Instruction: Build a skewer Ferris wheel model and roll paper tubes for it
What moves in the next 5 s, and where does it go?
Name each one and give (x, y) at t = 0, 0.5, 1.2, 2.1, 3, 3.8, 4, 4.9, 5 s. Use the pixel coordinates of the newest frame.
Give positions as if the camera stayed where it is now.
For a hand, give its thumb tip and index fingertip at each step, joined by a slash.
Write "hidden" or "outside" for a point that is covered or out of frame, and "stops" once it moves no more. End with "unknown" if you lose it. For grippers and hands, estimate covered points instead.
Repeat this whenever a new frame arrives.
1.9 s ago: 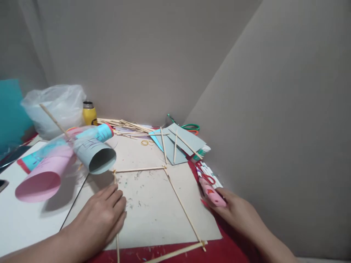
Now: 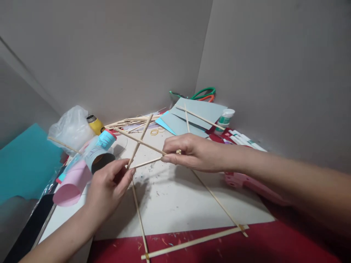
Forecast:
X-shaped crossed skewer pair: (140, 142) (141, 143) (148, 142) (159, 143) (171, 132) (191, 129) (187, 128) (179, 126) (178, 125)
left hand: (132, 171)/(132, 165) (137, 159)/(135, 168) (140, 159)/(138, 163) (169, 160)/(172, 159) unknown
right hand: (163, 159)/(174, 165) (161, 154)/(168, 159) (165, 151)/(169, 155) (170, 152)/(174, 155) (174, 151)/(178, 155) (179, 151)/(180, 154) stops

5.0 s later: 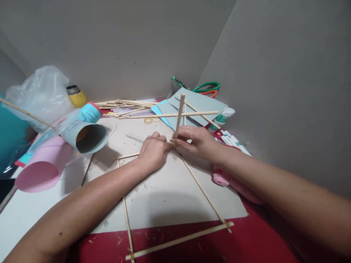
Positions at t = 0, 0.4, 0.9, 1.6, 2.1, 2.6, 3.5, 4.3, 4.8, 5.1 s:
X-shaped crossed skewer pair: (180, 115) (175, 117) (190, 128) (199, 125) (201, 122) (196, 121) (188, 126) (159, 121) (156, 124) (161, 125)
left hand: (170, 148)/(172, 149) (168, 148)/(172, 149) (167, 148)/(167, 150) (170, 147)/(170, 149) (169, 148)/(171, 151) (167, 148)/(170, 150) (131, 178)/(134, 165) (127, 162)/(126, 171) (118, 169)/(111, 172) (118, 173)/(115, 173)
right hand: (175, 141)/(177, 146) (173, 141)/(176, 147) (176, 144)/(176, 149) (178, 144)/(176, 149) (179, 143)/(177, 147) (176, 144)/(176, 146) (179, 145)/(175, 151) (128, 161)/(131, 156) (128, 152)/(131, 157) (130, 149)/(131, 154)

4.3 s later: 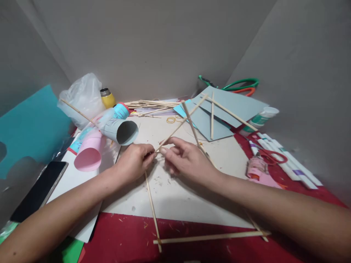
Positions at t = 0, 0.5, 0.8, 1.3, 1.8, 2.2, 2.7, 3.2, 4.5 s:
square skewer frame: (193, 193) (193, 194) (192, 196) (182, 197) (193, 195) (194, 195) (194, 197) (195, 195) (197, 195)
X-shaped crossed skewer pair: (188, 118) (184, 121) (190, 121) (188, 132) (186, 132) (194, 130) (192, 130) (185, 132) (195, 127)
left hand: (153, 155)/(152, 163) (143, 161)/(138, 163) (143, 165)/(141, 164) (142, 166)/(141, 164) (148, 160)/(140, 147) (151, 159)/(144, 148) (149, 156)/(144, 149) (149, 159)/(144, 149) (146, 158)/(144, 157)
right hand: (157, 153)/(158, 150) (155, 146)/(157, 151) (157, 143)/(157, 148) (156, 148)/(155, 152) (156, 147)/(154, 151) (156, 144)/(155, 149) (154, 145)/(154, 149) (151, 149)/(152, 152) (155, 145)/(156, 152)

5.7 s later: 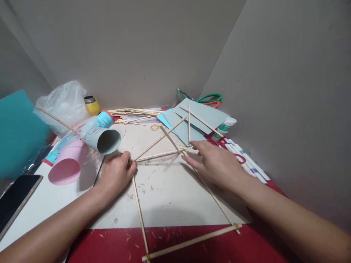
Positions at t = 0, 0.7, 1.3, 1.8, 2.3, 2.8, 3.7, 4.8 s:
square skewer frame: (175, 199) (175, 199) (169, 200) (165, 191) (161, 190) stops
X-shaped crossed skewer pair: (166, 134) (171, 133) (176, 125) (172, 121) (164, 119) (163, 121) (164, 121) (169, 128)
left hand: (132, 162)/(129, 165) (134, 162)/(130, 166) (133, 159)/(129, 162) (134, 153)/(130, 155) (135, 154)/(130, 159) (133, 156)/(130, 159) (134, 160)/(133, 155) (133, 156)/(134, 158)
right hand: (186, 155)/(189, 148) (181, 152)/(186, 154) (186, 150)/(186, 151) (183, 149)/(183, 150) (183, 150)/(183, 153) (183, 152)/(184, 156) (173, 145)/(171, 146) (176, 147)/(173, 153)

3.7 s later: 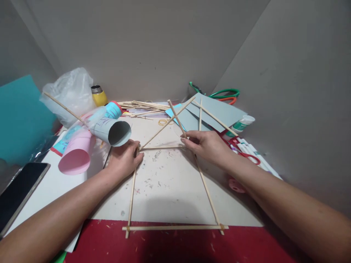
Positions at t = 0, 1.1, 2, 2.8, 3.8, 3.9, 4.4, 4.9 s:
X-shaped crossed skewer pair: (175, 115) (180, 123) (184, 136) (185, 147) (183, 134) (183, 131) (183, 129) (180, 118)
left hand: (141, 153)/(140, 149) (140, 149)/(141, 152) (140, 152)/(141, 150) (141, 151)/(140, 151) (141, 149)/(140, 152) (141, 149)/(140, 151) (141, 148)/(141, 141) (142, 149)/(141, 151)
right hand: (184, 140)/(181, 142) (187, 143)/(183, 148) (194, 154)/(191, 161) (173, 151)/(163, 145) (169, 139)/(165, 141) (171, 141)/(167, 139) (190, 148)/(187, 143) (191, 147)/(192, 152)

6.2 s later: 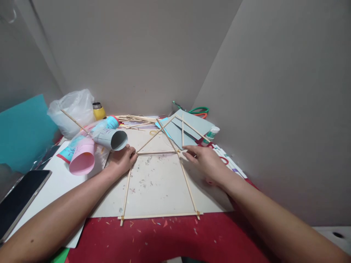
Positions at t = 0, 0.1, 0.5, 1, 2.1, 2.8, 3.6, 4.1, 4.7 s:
X-shaped crossed skewer pair: (183, 121) (183, 121) (183, 121) (183, 121) (183, 121) (182, 121) (238, 126) (198, 166) (185, 172)
left hand: (136, 154)/(135, 155) (136, 154)/(135, 155) (137, 155)/(134, 155) (135, 152)/(134, 145) (140, 161)/(136, 170) (144, 166)/(146, 166) (164, 174)/(170, 160) (159, 208)/(155, 197) (158, 208)/(155, 213)
right hand: (185, 152)/(180, 149) (186, 158)/(180, 155) (190, 170)/(185, 174) (188, 168)/(198, 180) (196, 162)/(203, 171) (193, 127)/(191, 127) (239, 161)/(240, 167) (205, 203)/(208, 209) (197, 205)/(203, 213)

